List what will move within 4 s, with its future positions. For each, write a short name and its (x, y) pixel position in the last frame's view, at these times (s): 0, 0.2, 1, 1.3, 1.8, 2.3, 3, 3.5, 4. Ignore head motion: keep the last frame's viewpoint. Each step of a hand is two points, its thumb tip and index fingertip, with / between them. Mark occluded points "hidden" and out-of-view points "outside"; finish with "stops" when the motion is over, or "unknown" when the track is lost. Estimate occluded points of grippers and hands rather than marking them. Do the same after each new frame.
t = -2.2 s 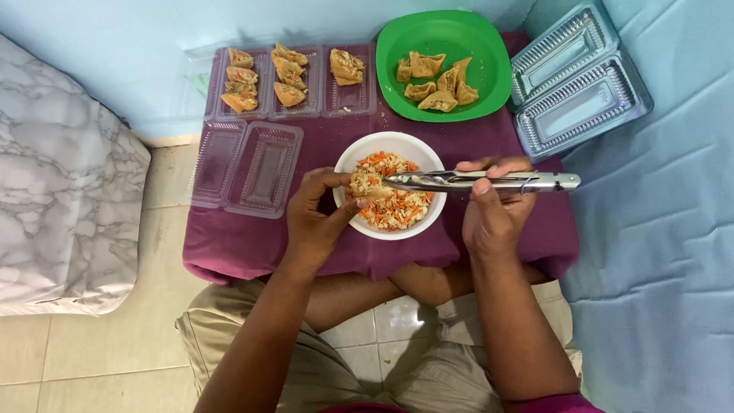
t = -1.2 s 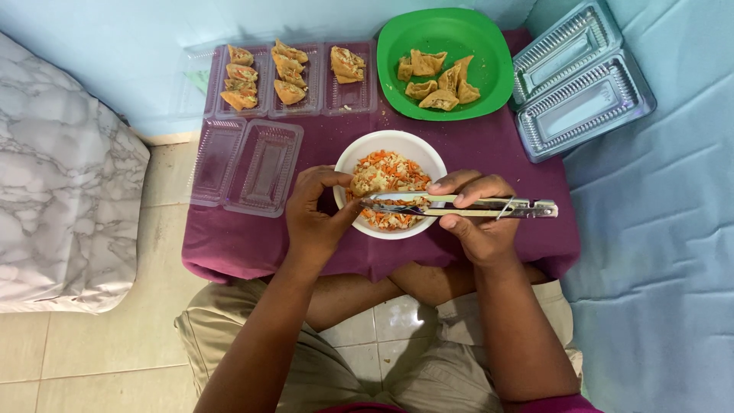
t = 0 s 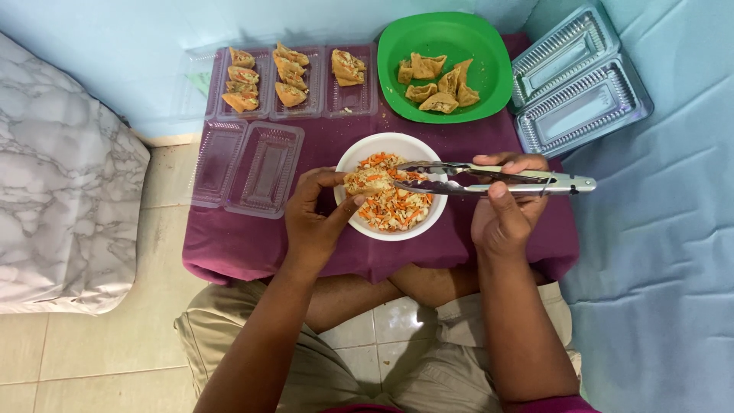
metal kitchen tongs: (493, 180) (493, 182) (493, 179) (495, 177) (470, 177) (471, 182) (470, 186) (464, 197) (467, 202)
fried tofu pocket stuffed with vegetables: (367, 181) (367, 181) (369, 181) (369, 180) (370, 178) (374, 186) (367, 198) (367, 208) (364, 200)
left hand: (363, 198)/(347, 179) (362, 197)/(346, 179) (364, 198)/(347, 179) (363, 197)/(347, 180) (366, 195)/(350, 178) (372, 208)/(353, 189) (364, 221)/(349, 199) (364, 230)/(348, 211) (364, 223)/(342, 200)
right hand: (496, 181)/(516, 172) (492, 184)/(512, 176) (491, 175)/(511, 173) (498, 171)/(515, 173) (441, 181)/(469, 168) (434, 187)/(452, 143) (435, 189)/(450, 155) (431, 204)/(450, 172) (449, 193)/(441, 172)

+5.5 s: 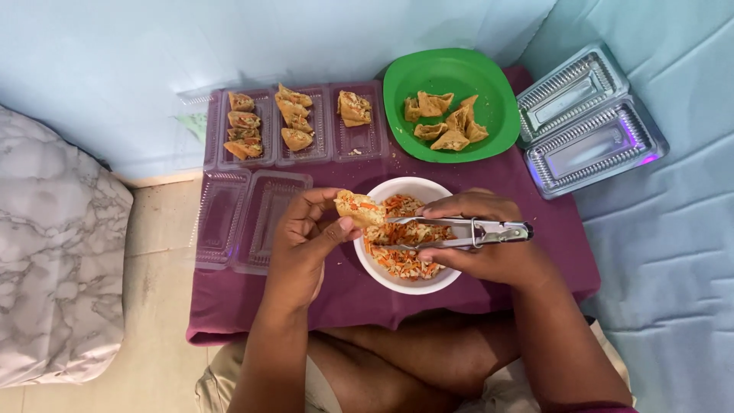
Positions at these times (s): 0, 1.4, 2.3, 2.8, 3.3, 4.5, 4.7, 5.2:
metal kitchen tongs: (454, 233) (501, 223) (536, 201) (479, 206) (521, 194) (498, 202) (489, 205) (512, 200)
fried tofu pocket stuffed with vegetables: (359, 209) (382, 217) (377, 212) stops
left hand: (349, 218)/(339, 191) (363, 224)/(365, 206) (356, 223)/(354, 199) (361, 224)/(358, 205) stops
right hand: (422, 257)/(431, 219) (463, 244)/(488, 220) (495, 232)/(522, 186) (446, 225)/(457, 196) (489, 211)/(506, 186) (472, 217)/(491, 193) (466, 222)/(486, 198) (483, 221)/(505, 194)

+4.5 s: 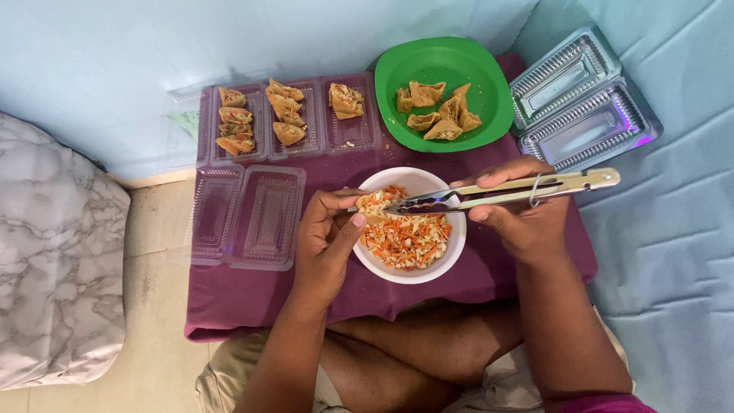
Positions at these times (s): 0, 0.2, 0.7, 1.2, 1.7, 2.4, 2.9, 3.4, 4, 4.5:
metal kitchen tongs: (499, 194) (489, 197) (512, 192) (529, 186) (525, 186) (479, 196) (495, 192) (480, 197) (483, 195) (502, 188)
right hand: (472, 210)/(491, 186) (467, 215)/(486, 190) (484, 213)/(505, 186) (502, 204)/(525, 178) (497, 203)/(520, 177) (459, 216)/(481, 191) (480, 209)/(503, 185) (459, 214)/(486, 189) (461, 209)/(488, 186) (491, 198)/(514, 178)

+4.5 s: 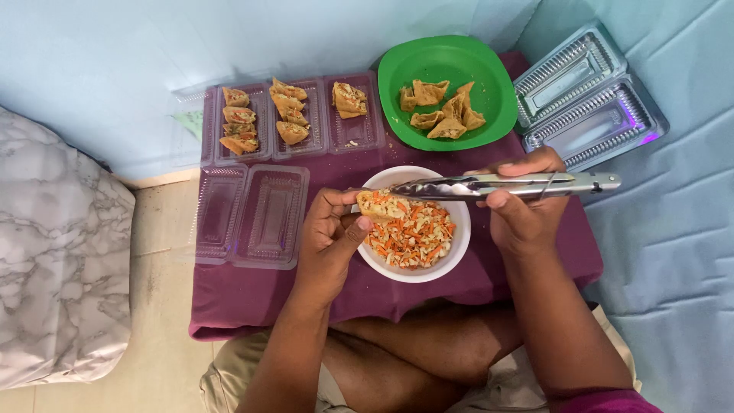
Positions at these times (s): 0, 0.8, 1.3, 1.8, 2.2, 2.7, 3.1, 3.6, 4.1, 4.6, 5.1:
metal kitchen tongs: (502, 186) (492, 193) (498, 190) (484, 193) (516, 183) (518, 188) (520, 215) (489, 250) (465, 282) (539, 235) (456, 190)
left hand: (365, 218)/(360, 200) (365, 218)/(360, 200) (366, 219)/(361, 201) (367, 219)/(362, 201) (364, 218)/(358, 200) (372, 221)/(358, 202) (387, 230)/(366, 216) (399, 227)/(378, 217) (395, 227)/(381, 216) (383, 225)/(364, 201) (355, 212)/(348, 189)
right hand: (492, 197)/(515, 176) (471, 204)/(497, 181) (484, 200)/(509, 178) (463, 206)/(488, 184) (501, 195)/(522, 176) (495, 199)/(522, 181) (468, 213)/(506, 204) (444, 243)/(473, 240) (433, 267)/(442, 269) (474, 244)/(520, 212) (442, 207)/(456, 165)

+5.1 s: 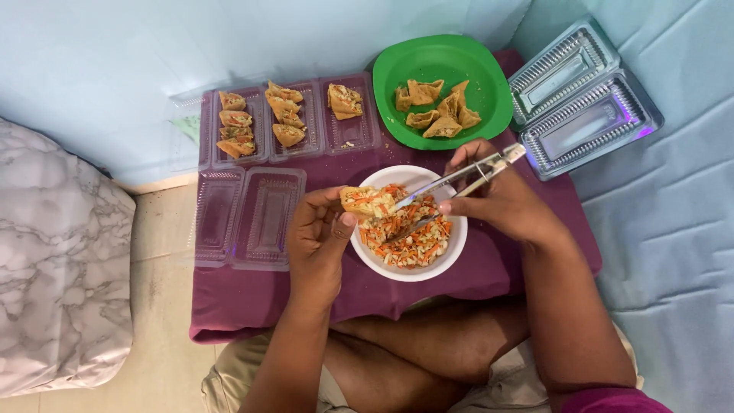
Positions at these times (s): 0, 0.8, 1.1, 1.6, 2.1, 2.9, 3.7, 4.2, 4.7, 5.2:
metal kitchen tongs: (451, 192) (418, 186) (418, 186) (418, 186) (418, 186) (418, 186) (418, 186) (418, 186) (423, 194) (457, 209)
fried tofu pocket stuffed with vegetables: (367, 202) (364, 204) (356, 229) (335, 292) (341, 314) (384, 265) (386, 189) (368, 194) (360, 193) (354, 191)
left hand: (351, 215)/(344, 191) (347, 219)/(339, 191) (342, 248)/(328, 217) (318, 323)/(302, 284) (319, 348)/(307, 302) (366, 293)/(351, 248) (377, 214)/(361, 184) (365, 212)/(346, 187) (352, 209)/(336, 187) (357, 213)/(332, 190)
right hand: (439, 208)/(453, 166) (477, 151)/(531, 108) (412, 216)/(451, 147) (372, 347)/(356, 261) (379, 349)/(374, 306) (411, 284)/(418, 256) (404, 196)/(412, 170) (457, 158)/(515, 104) (446, 198)/(456, 126) (445, 243)/(455, 196)

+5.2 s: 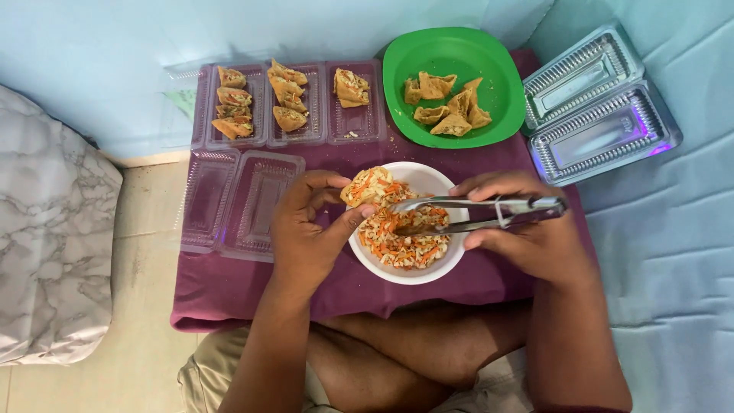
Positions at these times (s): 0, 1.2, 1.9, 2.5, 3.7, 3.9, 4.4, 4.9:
metal kitchen tongs: (476, 213) (522, 219) (504, 221) (505, 217) (524, 207) (524, 204) (530, 204) (534, 205)
left hand: (368, 210)/(344, 186) (375, 213)/(343, 197) (379, 217)/(346, 202) (378, 216)/(347, 200) (371, 207)/(348, 183) (364, 204)/(347, 175) stops
right hand: (458, 247)/(471, 200) (483, 238)/(528, 205) (466, 238)/(510, 211) (469, 231)/(514, 210) (488, 224)/(533, 194) (491, 227)/(535, 192) (496, 223)/(541, 197) (496, 222)/(539, 192)

